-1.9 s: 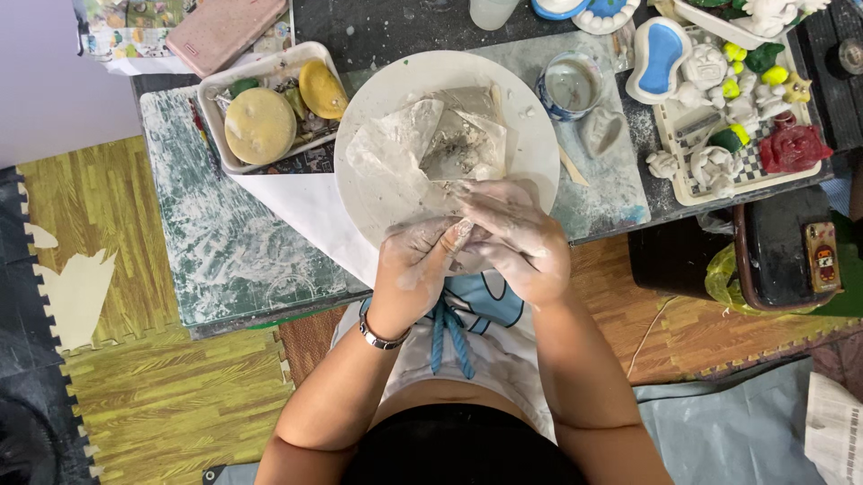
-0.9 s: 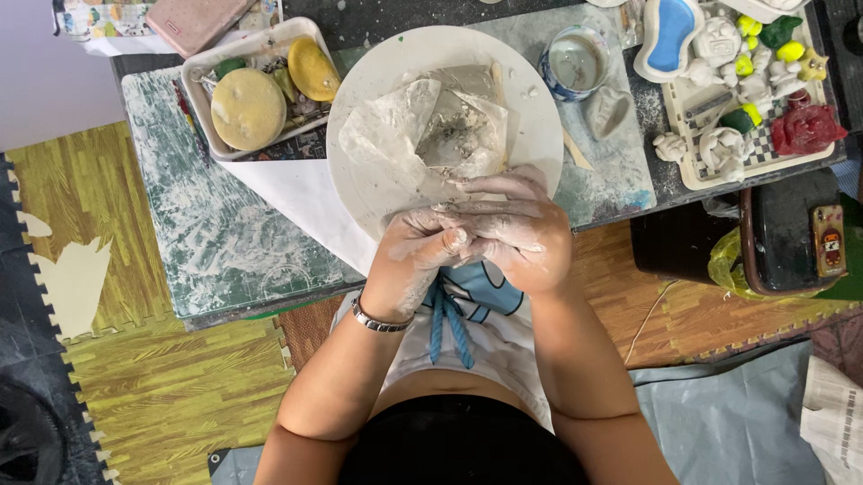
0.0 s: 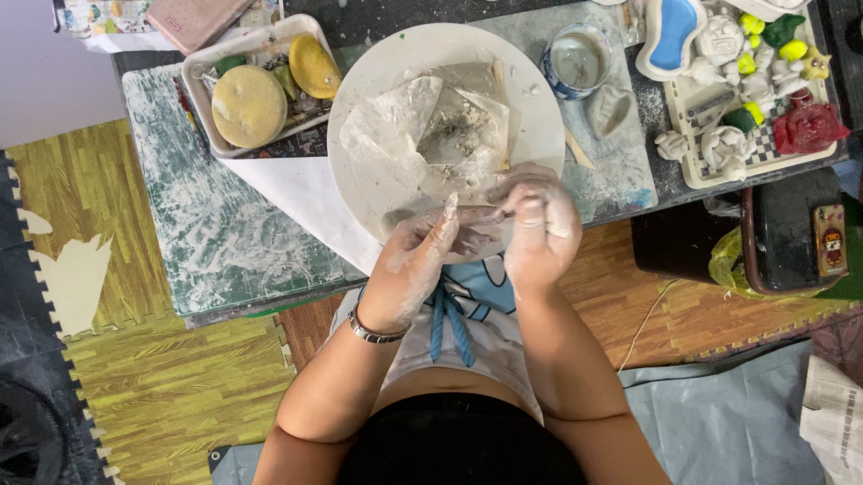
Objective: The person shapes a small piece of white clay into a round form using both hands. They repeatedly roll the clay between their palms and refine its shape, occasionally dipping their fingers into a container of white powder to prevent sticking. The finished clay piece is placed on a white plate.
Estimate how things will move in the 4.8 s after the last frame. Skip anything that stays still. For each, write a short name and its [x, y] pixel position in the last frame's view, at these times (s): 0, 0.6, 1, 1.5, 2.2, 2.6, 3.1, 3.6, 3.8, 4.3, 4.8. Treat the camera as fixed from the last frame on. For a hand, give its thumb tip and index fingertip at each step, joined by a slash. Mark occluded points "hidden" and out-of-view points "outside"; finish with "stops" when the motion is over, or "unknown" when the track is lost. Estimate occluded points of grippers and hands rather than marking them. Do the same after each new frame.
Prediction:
tiny piece of white clay: [478, 219] [500, 195] hidden hidden hidden hidden hidden hidden hidden [470, 239] hidden
left hand: [448, 210]/[484, 218] [408, 197]/[442, 199] [366, 173]/[411, 118] [431, 219]/[482, 137] [495, 227]/[502, 200] [449, 209]/[462, 209] [458, 209]/[468, 220] [453, 238]/[465, 236] [453, 236]/[466, 232] [463, 233]/[475, 228] [467, 234]/[478, 221]
right hand: [533, 195]/[513, 202] [507, 199]/[509, 183] [466, 228]/[450, 198] [491, 212]/[537, 106] [557, 166]/[597, 85] [482, 221]/[468, 185] [476, 226]/[464, 188] [466, 256]/[452, 217] [465, 245]/[461, 221] [473, 241]/[475, 223] [481, 227]/[460, 207]

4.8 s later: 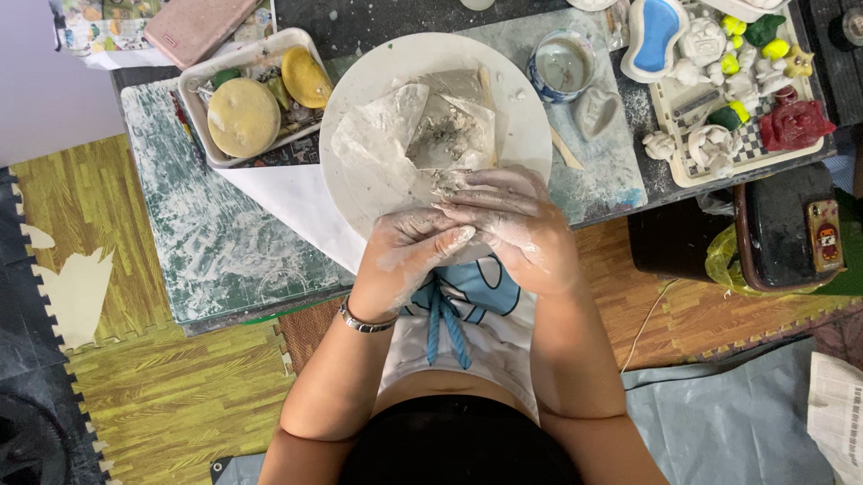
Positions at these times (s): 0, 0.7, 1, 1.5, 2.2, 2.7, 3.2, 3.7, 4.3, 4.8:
left hand: [459, 235]/[469, 222] [447, 206]/[466, 217] [340, 177]/[394, 183] [319, 216]/[374, 217] [328, 229]/[376, 230] [330, 226]/[374, 223] [428, 244]/[449, 243] [435, 228]/[451, 230] [427, 233]/[438, 229] [456, 269]/[463, 269]
right hand: [472, 227]/[451, 208] [468, 218]/[457, 188] [519, 209]/[513, 196] [459, 288]/[455, 273] [439, 271]/[435, 245] [437, 276]/[437, 257] [464, 287]/[485, 278] [466, 255]/[474, 239] [455, 260]/[448, 211] [452, 293]/[451, 249]

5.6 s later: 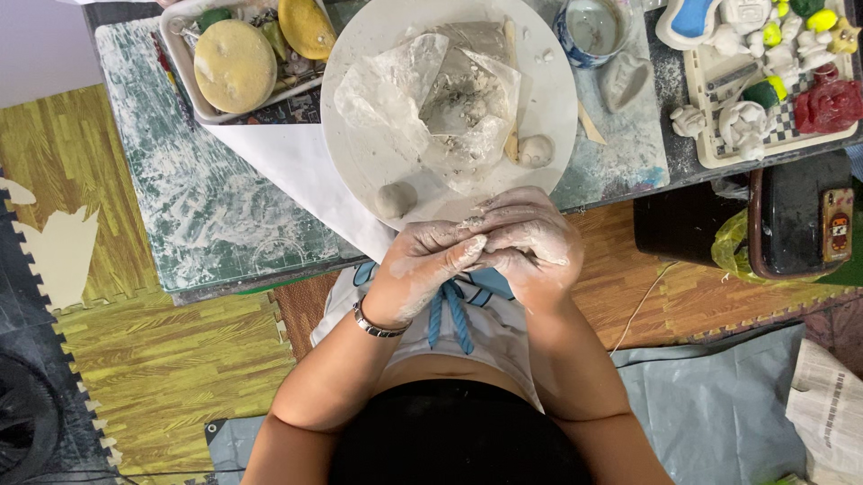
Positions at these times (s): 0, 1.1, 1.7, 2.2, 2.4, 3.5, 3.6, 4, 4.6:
clay ball with a lumpy flower-like side: [395, 199] [395, 199] [395, 199] [395, 199] [395, 199] [395, 199] [389, 216] [446, 255] [451, 263]
tiny piece of white clay: hidden [405, 260] [400, 252] hidden hidden [507, 216] [504, 226] hidden hidden
left hand: [473, 245]/[485, 246] [279, 199]/[323, 107] [314, 192]/[325, 120] [344, 202]/[369, 112] [362, 215]/[405, 132] [405, 213]/[381, 175] [418, 236]/[389, 189] [433, 277]/[461, 228] [447, 266]/[464, 241]
right hand: [470, 255]/[494, 240] [432, 306]/[407, 239] [431, 323]/[404, 253] [441, 278]/[426, 226] [441, 279]/[438, 240] [504, 220]/[516, 207] [502, 227]/[508, 214] [466, 285]/[473, 263] [458, 284]/[456, 248]

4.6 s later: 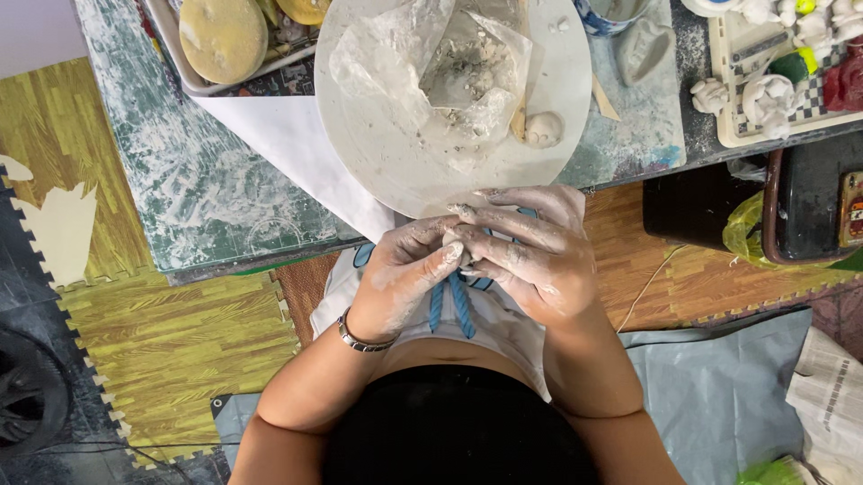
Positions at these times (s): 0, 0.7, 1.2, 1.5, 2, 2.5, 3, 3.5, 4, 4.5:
clay ball with a lumpy flower-like side: [457, 251] [471, 237] [467, 232] [467, 232] [484, 243] [474, 237] [476, 238] [477, 235] [472, 236] [475, 242]
left hand: [453, 253]/[471, 226] [452, 244]/[484, 235] [466, 237]/[478, 206] [471, 237]/[481, 208] [471, 241]/[492, 232] [461, 230]/[485, 224] [447, 224]/[475, 221] [447, 219]/[478, 220] [448, 220]/[475, 222] [459, 227]/[477, 229]
right hand: [465, 274]/[464, 236] [486, 264]/[476, 211] [477, 225]/[476, 209] [477, 230]/[476, 212] [491, 252]/[499, 231] [475, 247]/[485, 218] [473, 258]/[481, 230] [483, 284]/[486, 216] [464, 267]/[477, 204] [488, 244]/[490, 225]

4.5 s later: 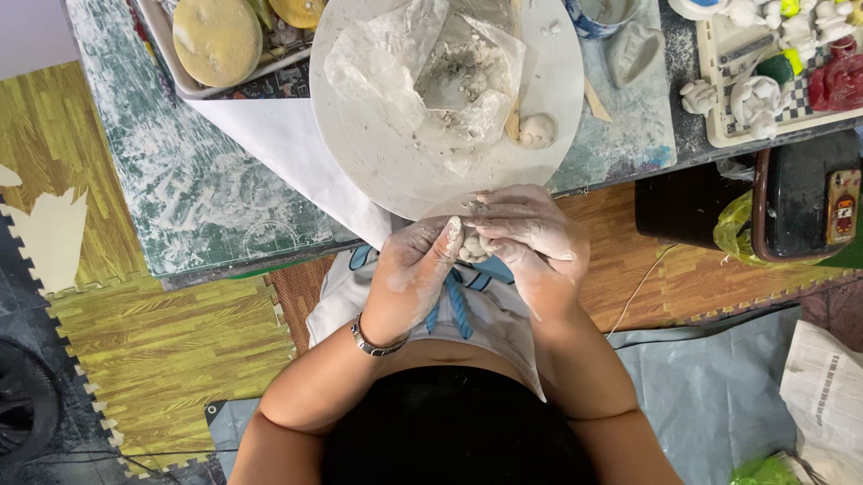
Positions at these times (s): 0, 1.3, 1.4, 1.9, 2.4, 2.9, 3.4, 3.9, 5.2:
clay ball with a lumpy flower-like side: [472, 245] [488, 245] [487, 243] [485, 242] [491, 250] [495, 258] [489, 262] [490, 252] [459, 243]
left hand: [456, 231]/[474, 232] [460, 241]/[480, 229] [458, 238]/[482, 233] [464, 236]/[488, 239] [470, 245]/[491, 241] [470, 250]/[486, 244] [461, 254]/[490, 249] [457, 239]/[485, 234] [408, 218]/[468, 184]
right hand: [485, 247]/[487, 228] [531, 258]/[508, 208] [522, 256]/[501, 206] [500, 243]/[487, 203] [506, 231]/[505, 219] [504, 253]/[507, 233] [501, 282]/[500, 227] [462, 278]/[487, 216] [450, 269]/[469, 220]

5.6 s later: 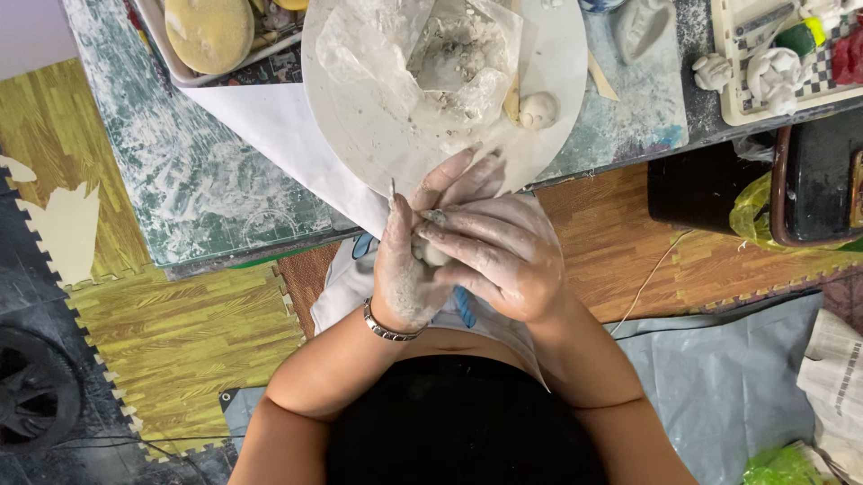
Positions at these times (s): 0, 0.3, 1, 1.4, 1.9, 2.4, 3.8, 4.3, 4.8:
clay ball with a lumpy flower-like side: [433, 248] [428, 250] [429, 253] [427, 255] [433, 251] [425, 256] [490, 188] [500, 180] [500, 180]
left hand: [388, 192]/[471, 153] [399, 190]/[464, 158] [342, 173]/[458, 124] [347, 202]/[425, 132] [364, 193]/[421, 121] [345, 176]/[433, 111] [321, 209]/[354, 187] [379, 203]/[384, 173] [378, 201]/[379, 164]
right hand: [432, 276]/[436, 231] [428, 271]/[424, 238] [436, 281]/[434, 236] [427, 285]/[435, 234] [430, 285]/[441, 230] [433, 288]/[424, 252] [481, 205]/[490, 172] [482, 96]/[490, 72] [476, 89]/[480, 68]

